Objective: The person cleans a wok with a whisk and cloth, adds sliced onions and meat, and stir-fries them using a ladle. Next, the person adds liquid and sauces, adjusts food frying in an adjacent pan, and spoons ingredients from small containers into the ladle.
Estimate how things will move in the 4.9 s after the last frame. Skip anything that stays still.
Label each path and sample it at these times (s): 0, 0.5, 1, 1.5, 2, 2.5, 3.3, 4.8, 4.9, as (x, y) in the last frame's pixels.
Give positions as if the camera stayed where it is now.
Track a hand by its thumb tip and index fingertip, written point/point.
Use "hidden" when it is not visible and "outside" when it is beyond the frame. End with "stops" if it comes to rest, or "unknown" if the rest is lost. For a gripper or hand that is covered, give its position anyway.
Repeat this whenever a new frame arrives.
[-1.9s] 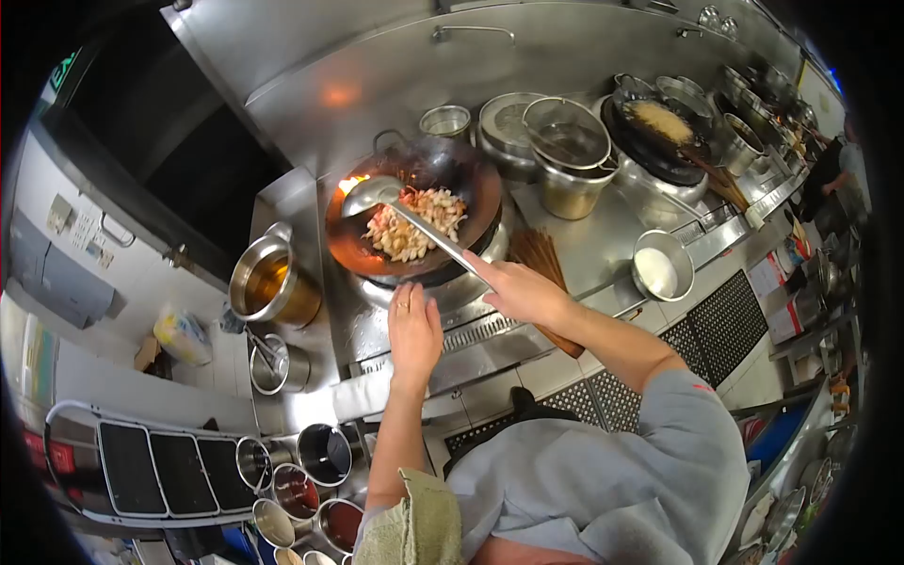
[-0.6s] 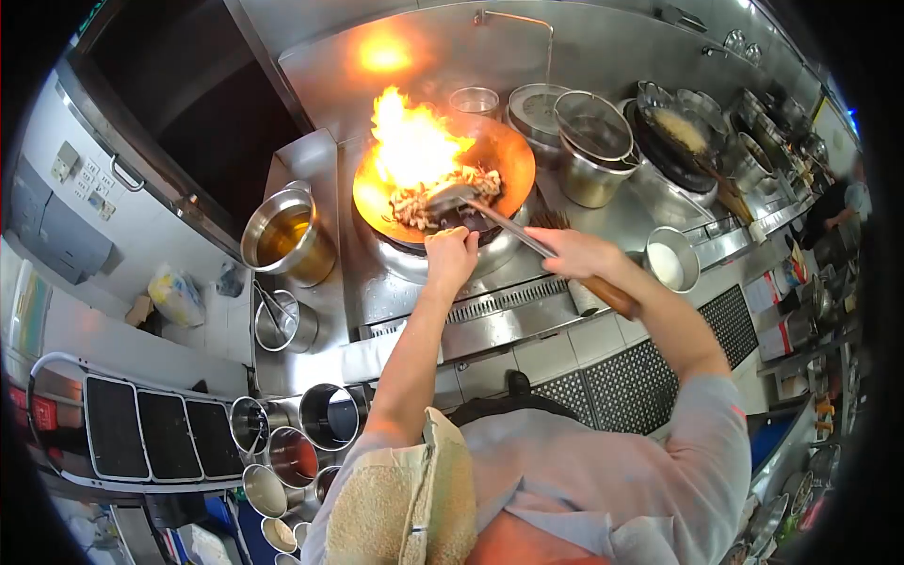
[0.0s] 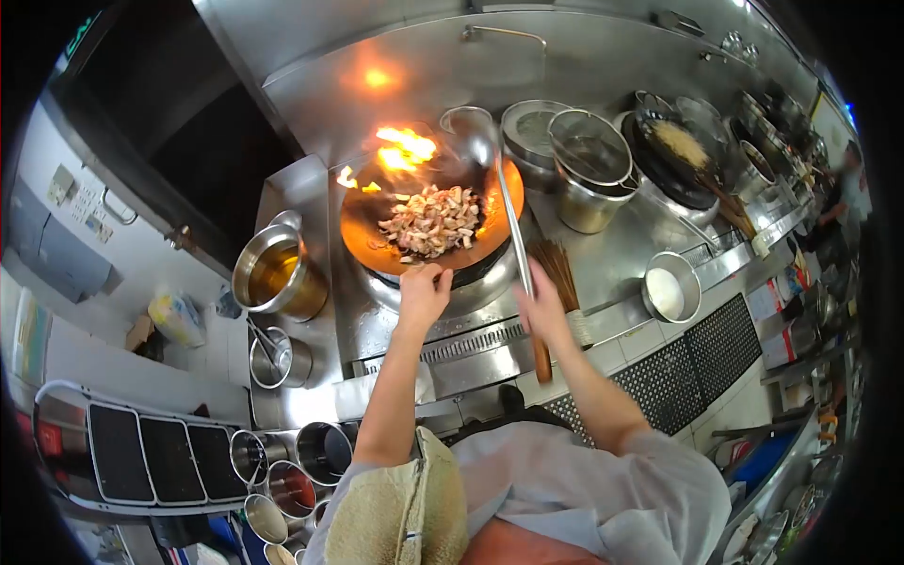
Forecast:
long steel ladle with wooden handle: (513, 226) (529, 138) (540, 111) (526, 190) (525, 134) (532, 113) (539, 140) (530, 150) (535, 136)
left hand: (450, 274)/(441, 277) (432, 378)/(428, 371) (438, 357)/(438, 342) (456, 359)/(456, 342) (449, 363)/(447, 348) (444, 370)/(445, 356) (444, 380)/(444, 367) stops
right hand: (519, 293)/(526, 259) (523, 142)/(525, 148) (548, 96)/(554, 102) (535, 208)/(541, 211) (524, 127)/(523, 129) (540, 103)/(540, 107) (531, 165)/(536, 159) (527, 177)/(530, 171) (526, 159)/(528, 156)

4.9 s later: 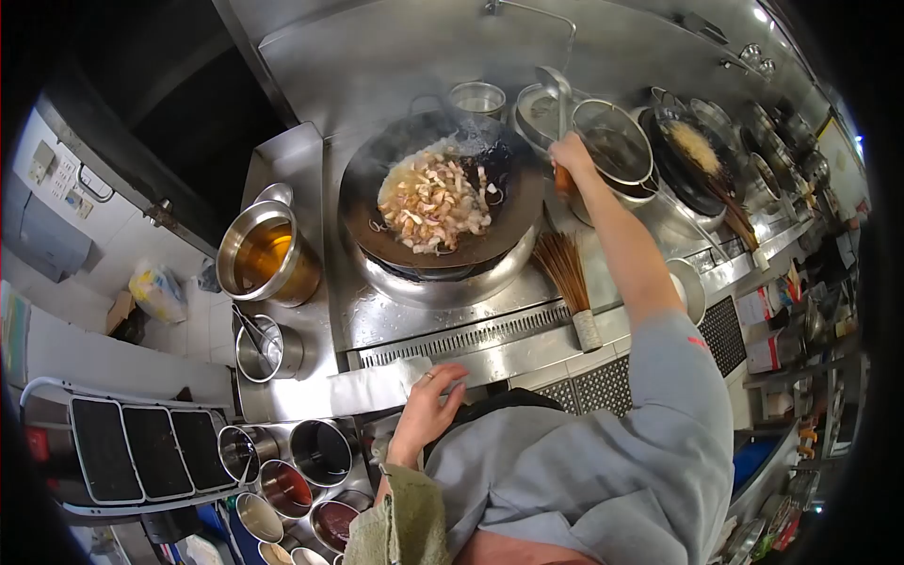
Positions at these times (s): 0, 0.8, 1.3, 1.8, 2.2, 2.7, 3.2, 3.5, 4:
long steel ladle with wooden handle: (562, 124) (582, 108) (559, 216) (555, 132) (569, 112) (563, 109) (534, 216) (519, 207) (457, 227)
left hand: (462, 388)/(465, 374) (474, 399)/(478, 385) (469, 412)/(473, 399) (477, 378)/(479, 366) (456, 388)/(458, 376) (451, 394)/(455, 383) (440, 409)/(445, 398) (455, 399)/(459, 387) (458, 391)/(460, 380)
right hand: (551, 148)/(552, 144) (593, 92)/(595, 99) (584, 233)/(573, 230) (548, 136)/(550, 137) (574, 98)/(566, 97) (583, 94)/(579, 102) (563, 231)/(549, 229) (533, 265)/(536, 223) (477, 258)/(468, 245)

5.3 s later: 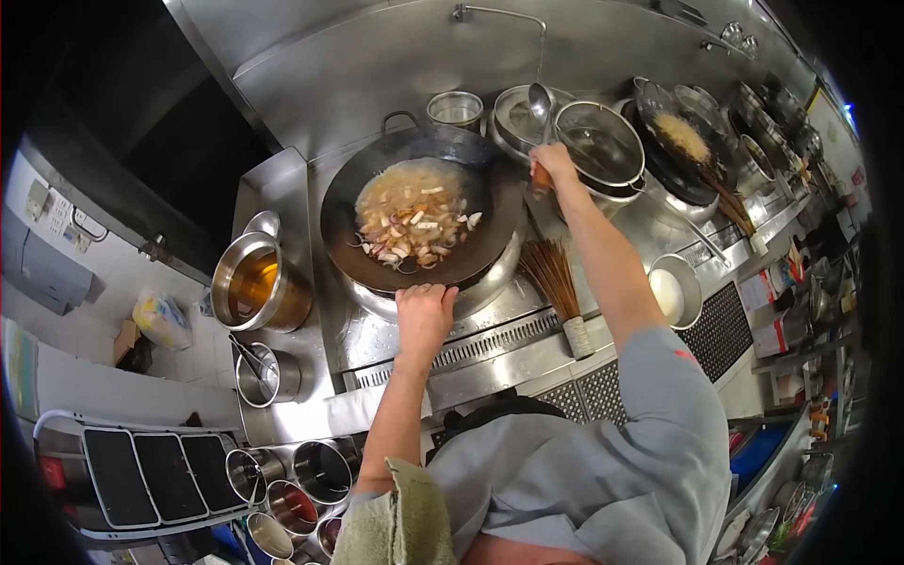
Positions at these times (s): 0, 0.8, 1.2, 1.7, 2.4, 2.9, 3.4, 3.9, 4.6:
long steel ladle with wooden handle: (545, 136) (548, 123) (531, 169) (528, 219) (493, 206) (528, 197) (542, 202) (510, 237) (527, 236)
left hand: (455, 291)/(444, 299) (452, 391)/(442, 369) (450, 443)/(445, 425) (459, 362)/(459, 343) (457, 308)/(445, 302) (467, 331)/(444, 295) (469, 333)/(444, 298) (463, 299)/(448, 297) (461, 286)/(451, 297)
right hand: (528, 149)/(532, 155) (551, 103)/(549, 107) (549, 158)/(547, 169) (551, 287)/(544, 233) (518, 249)/(504, 217) (541, 230)/(530, 210) (560, 246)/(550, 213) (522, 270)/(516, 253) (547, 313)/(546, 258)

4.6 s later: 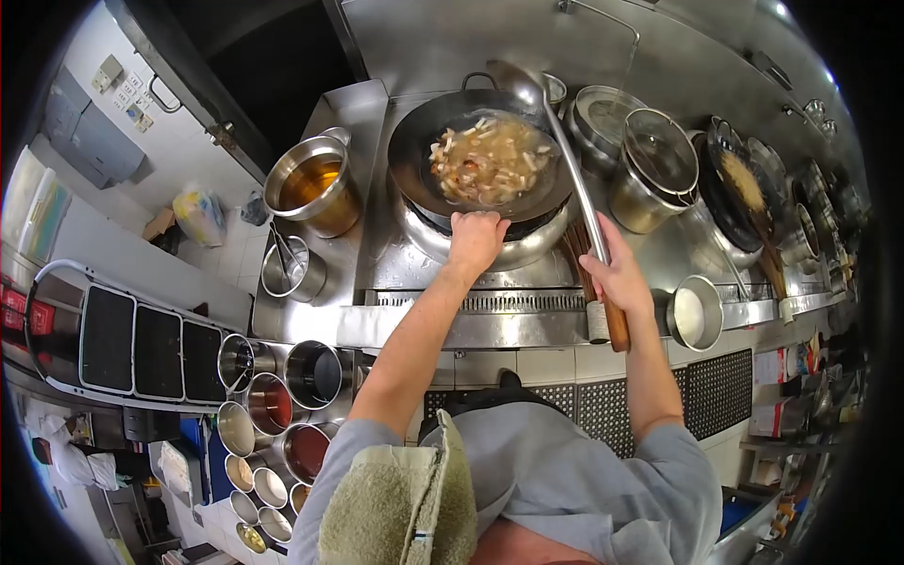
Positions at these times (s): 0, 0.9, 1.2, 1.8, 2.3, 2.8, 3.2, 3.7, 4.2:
long steel ladle with wooden handle: (579, 191) (583, 195) (591, 187) (610, 143) (566, 166) (587, 142) (617, 139) (616, 133) (628, 96)
left hand: (508, 224)/(495, 232) (495, 341)/(496, 332) (473, 369)/(470, 364) (464, 390)/(463, 385) (464, 370)/(462, 366) (465, 378)/(464, 374) (464, 372)/(464, 369) (470, 375)/(469, 372) (471, 376)/(469, 373)
right hand: (580, 264)/(590, 217) (585, 245)/(581, 232) (598, 235)/(590, 220) (599, 165)/(600, 162) (588, 204)/(573, 196) (581, 164)/(582, 163) (600, 148)/(601, 156) (609, 126)/(609, 129) (638, 95)/(631, 95)

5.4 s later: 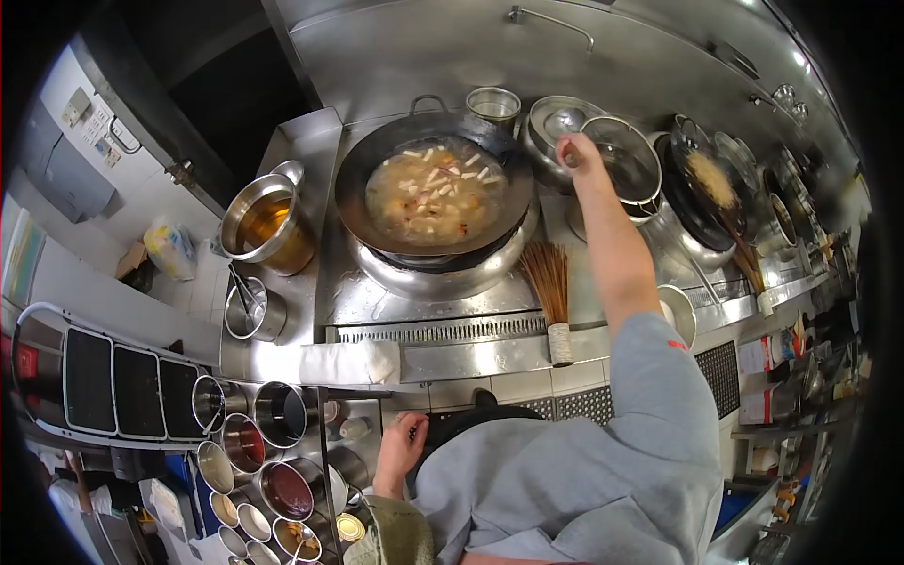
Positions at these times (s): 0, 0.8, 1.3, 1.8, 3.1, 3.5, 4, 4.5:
long steel ladle with wooden handle: (568, 138) (547, 171) (509, 225) (486, 284) (319, 446) (319, 445) (314, 446) (310, 444)
left hand: (425, 423)/(424, 419) (400, 433)/(398, 429) (366, 454)/(366, 450) (326, 460)/(325, 453) (327, 464)/(293, 447) stops
right hand: (566, 135)/(564, 136) (573, 198)/(566, 188) (516, 276)/(514, 250) (494, 337)/(492, 302) (353, 478)/(350, 451) (351, 476)/(348, 449) (344, 472)/(341, 450) (339, 462)/(339, 449)

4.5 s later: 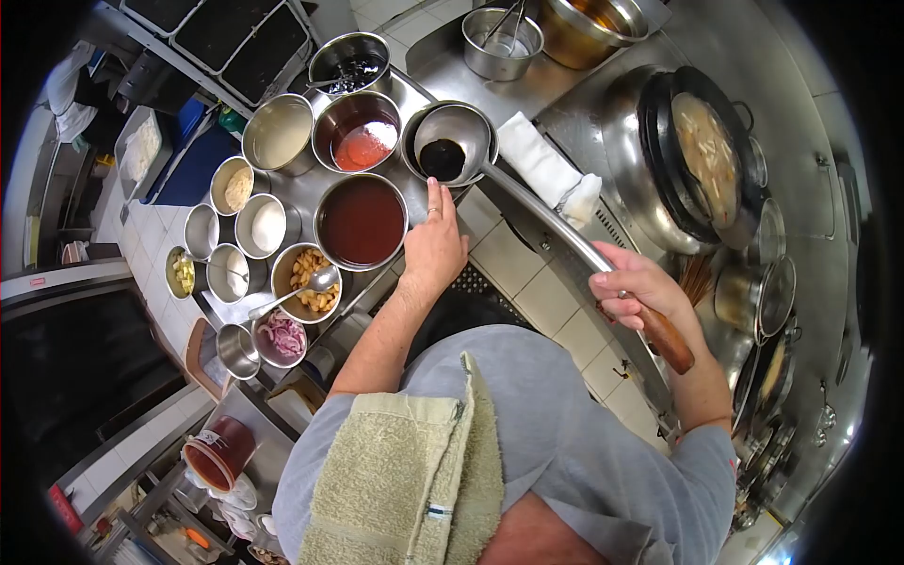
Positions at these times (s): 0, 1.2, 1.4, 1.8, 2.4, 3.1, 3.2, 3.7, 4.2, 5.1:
long steel ladle with wooden handle: (554, 223) (591, 239) (584, 230) (565, 216) (547, 158) (437, 26) (438, 25) (448, 36) (457, 35) (455, 29)
small metal sauce spoon: (326, 83) (326, 83) (326, 83) (334, 74) (325, 84) (322, 97) (319, 87) (302, 48) (300, 54) (326, 96)
left hand: (462, 239)/(439, 189) (463, 271)/(453, 245) (352, 143)/(349, 139) (329, 79)/(324, 80) (309, 79)/(307, 82) (303, 96)/(307, 104) (292, 91)/(299, 101) (286, 65)/(283, 67) (283, 78)/(281, 80) (311, 92)/(317, 101)
right hand: (599, 280)/(575, 258) (638, 295)/(608, 266) (641, 294)/(608, 267) (618, 298)/(590, 264) (634, 249)/(585, 215) (492, 51)/(454, 46) (490, 48)/(454, 45) (489, 56)/(456, 52) (497, 54)/(464, 50) (498, 49)/(463, 44)

